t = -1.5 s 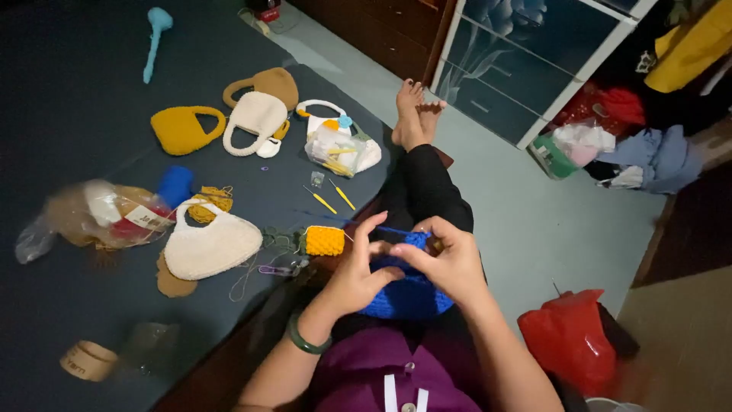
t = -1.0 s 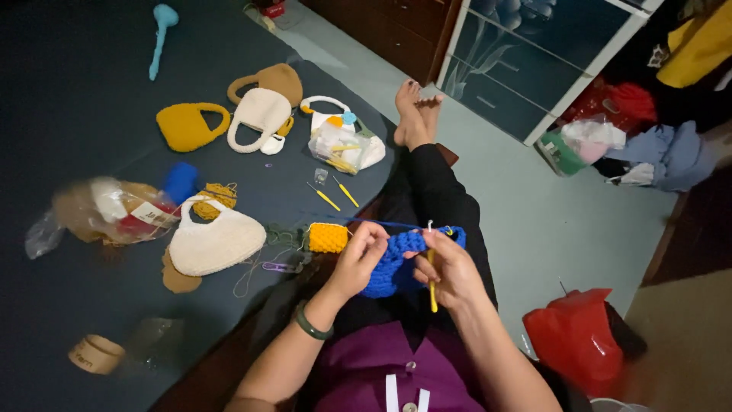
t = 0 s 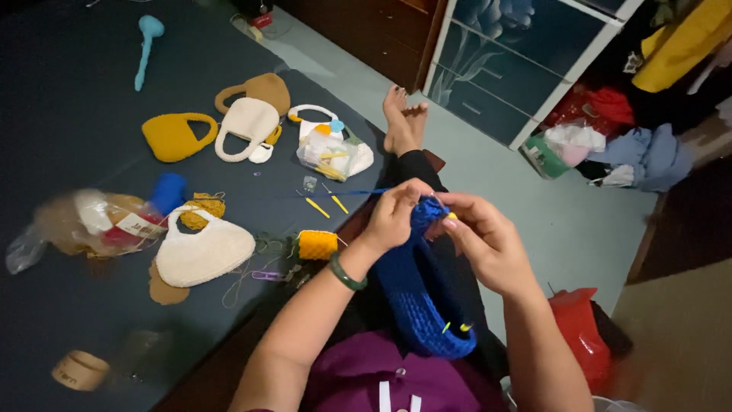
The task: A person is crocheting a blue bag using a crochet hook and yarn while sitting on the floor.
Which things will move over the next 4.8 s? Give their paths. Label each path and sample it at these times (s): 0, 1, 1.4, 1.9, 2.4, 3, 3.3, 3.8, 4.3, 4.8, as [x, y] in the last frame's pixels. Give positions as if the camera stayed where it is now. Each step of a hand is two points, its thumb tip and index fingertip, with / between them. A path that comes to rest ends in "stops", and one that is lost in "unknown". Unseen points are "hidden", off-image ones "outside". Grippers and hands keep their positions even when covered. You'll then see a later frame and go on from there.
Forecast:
blue crocheted bag: [421, 286] [430, 294] [423, 298] [422, 301] [413, 302] [415, 297] [415, 298] [419, 300] [425, 302] [424, 296]
yellow-handled crochet hook: [452, 216] [452, 232] [467, 242] [464, 248] [472, 250] [472, 275] [473, 278] [484, 277] [487, 258] [468, 240]
left hand: [416, 185]/[435, 196] [418, 239]/[434, 240] [453, 246]/[449, 205] [463, 263]/[459, 228] [454, 258]/[453, 243] [445, 272]/[451, 269] [448, 273]/[447, 277] [456, 277]/[458, 263] [474, 273]/[457, 249] [445, 248]/[444, 227]
right hand: [448, 221]/[438, 192] [462, 238]/[455, 223] [468, 250]/[471, 233] [472, 258]/[467, 245] [484, 258]/[475, 254] [489, 292]/[485, 282] [491, 297]/[481, 286] [477, 288]/[487, 294] [481, 259]/[487, 286] [468, 245]/[451, 245]

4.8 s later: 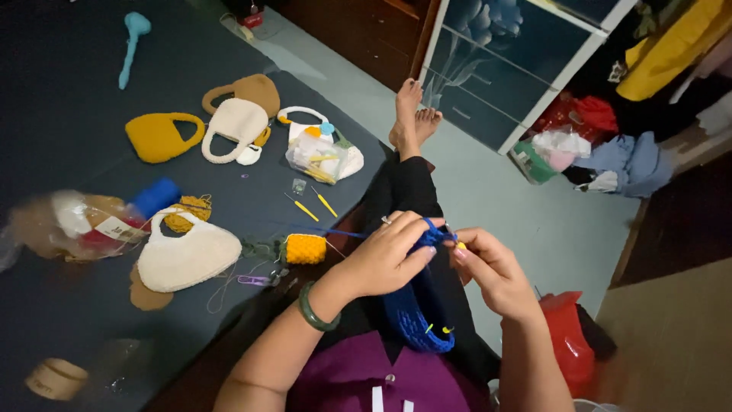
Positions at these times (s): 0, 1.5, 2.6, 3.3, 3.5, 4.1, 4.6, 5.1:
blue crocheted bag: [416, 300] [412, 297] [412, 292] [413, 296] [409, 294] [404, 283] [405, 273] [357, 295]
yellow-handled crochet hook: [460, 244] [446, 242] [442, 255] [438, 249] [437, 240] [433, 232] [443, 226] [456, 236]
left hand: [438, 252]/[436, 231] [435, 248]/[436, 231] [424, 261]/[426, 240] [412, 258]/[419, 238] [410, 252]/[413, 232] [407, 237]/[414, 211] [432, 238]/[430, 211] [422, 244]/[437, 231]
right hand: [459, 249]/[443, 248] [469, 254]/[456, 253] [447, 269]/[442, 256] [454, 265]/[435, 249] [451, 247]/[431, 232] [447, 241]/[426, 225] [446, 233]/[440, 221] [473, 237]/[464, 239]

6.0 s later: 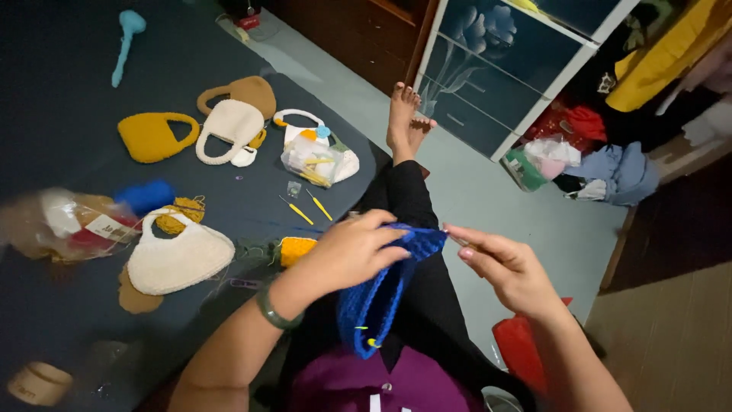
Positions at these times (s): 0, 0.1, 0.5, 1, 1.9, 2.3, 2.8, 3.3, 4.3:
blue crocheted bag: [377, 288] [388, 281] [485, 267] [419, 293] [409, 290] [446, 292] [425, 291] [424, 295] [447, 298]
yellow-handled crochet hook: [460, 240] [466, 230] [543, 232] [565, 292] [483, 241] [482, 239] [457, 265] [459, 276] [464, 295]
left hand: [402, 255]/[404, 235] [374, 250]/[376, 242] [303, 84]/[307, 81] [485, 42]/[498, 26] [455, 256]/[446, 225] [481, 254]/[440, 256] [388, 271]/[408, 252] [429, 282]/[434, 228] [446, 303]/[449, 267]
right hand: [466, 254]/[448, 230] [479, 249]/[463, 224] [549, 258]/[547, 225] [574, 325]/[568, 284] [482, 251]/[471, 221] [494, 250]/[478, 226] [466, 277]/[454, 255] [476, 261]/[451, 240] [483, 314]/[463, 287]

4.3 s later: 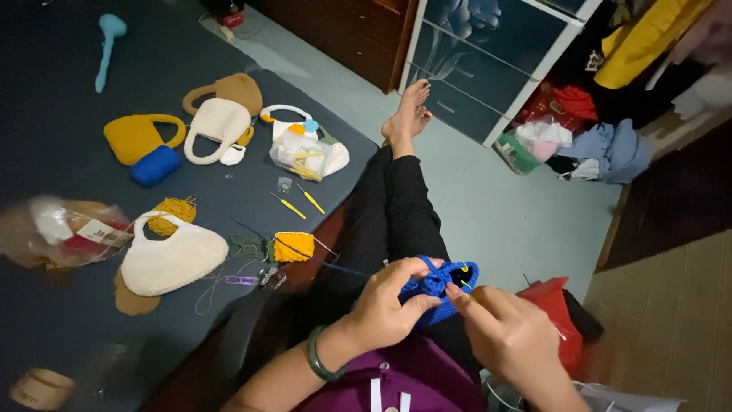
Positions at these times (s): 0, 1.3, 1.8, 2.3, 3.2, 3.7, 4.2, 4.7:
blue crocheted bag: [437, 295] [427, 299] [433, 304] [424, 291] [321, 306] [389, 288] [394, 306] [392, 309]
yellow-handled crochet hook: [454, 292] [445, 291] [451, 292] [461, 274] [460, 264] [462, 227] [456, 263] [451, 274]
left hand: [436, 301]/[437, 264] [417, 296]/[429, 274] [422, 306]/[434, 277] [436, 292]/[429, 247] [403, 258]/[436, 246] [422, 243]/[439, 220] [436, 287]/[449, 242] [432, 289]/[444, 246]
right hand: [474, 309]/[453, 284] [473, 320]/[445, 290] [464, 311]/[446, 284] [464, 287]/[465, 258] [479, 264]/[474, 272] [477, 239]/[458, 218] [470, 268]/[452, 256] [489, 299]/[460, 279]

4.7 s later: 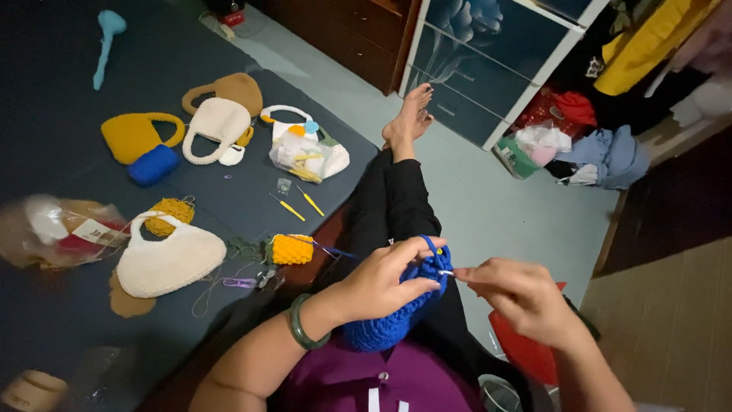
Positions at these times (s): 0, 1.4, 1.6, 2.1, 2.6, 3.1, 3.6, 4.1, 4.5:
blue crocheted bag: [391, 307] [390, 290] [390, 287] [392, 292] [395, 298] [406, 301] stops
yellow-handled crochet hook: [451, 272] [433, 251] [432, 251] [432, 255] [470, 267] [470, 259] [464, 268] [462, 276] [452, 281]
left hand: [431, 286]/[444, 244] [422, 253]/[420, 228] [421, 254]/[418, 230] [417, 261]/[415, 237] [426, 265]/[436, 239] [438, 272]/[445, 246] [444, 276]/[455, 255] [457, 277]/[449, 269] [428, 236]/[433, 265]
right hand: [488, 297]/[459, 277] [445, 275]/[434, 249] [438, 264]/[431, 249] [438, 266]/[434, 257] [484, 279]/[451, 253] [483, 267]/[466, 251] [495, 295]/[467, 272] [480, 301]/[467, 283] [460, 289]/[452, 291]

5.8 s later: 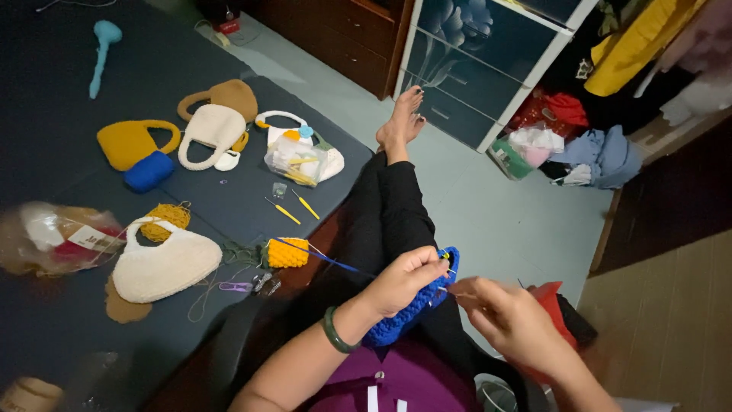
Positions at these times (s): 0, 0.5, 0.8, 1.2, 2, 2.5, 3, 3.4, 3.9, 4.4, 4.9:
blue crocheted bag: [407, 307] [409, 305] [407, 305] [402, 301] [409, 295] [355, 289] [347, 302] [401, 289] [394, 298] [392, 300] [385, 290]
yellow-handled crochet hook: [457, 293] [446, 288] [469, 292] [462, 285] [463, 273] [460, 262] [472, 272] [450, 245] [465, 246] [448, 249] [443, 249]
left hand: [444, 265]/[436, 278] [445, 259]/[443, 277] [438, 271]/[445, 273] [436, 299]/[441, 274] [431, 287]/[437, 250] [405, 263]/[409, 275] [405, 280]/[427, 281] [417, 263]/[432, 222] [440, 271]/[443, 220] [431, 254]/[436, 225] [432, 250]/[435, 219]
right hand: [471, 317]/[453, 295] [469, 308]/[446, 285] [466, 304]/[454, 284] [465, 297]/[448, 271] [465, 282]/[467, 274] [472, 265]/[482, 271] [480, 284]/[464, 262] [465, 256]/[444, 231] [477, 257]/[458, 233] [474, 262]/[448, 242] [467, 267]/[445, 245]

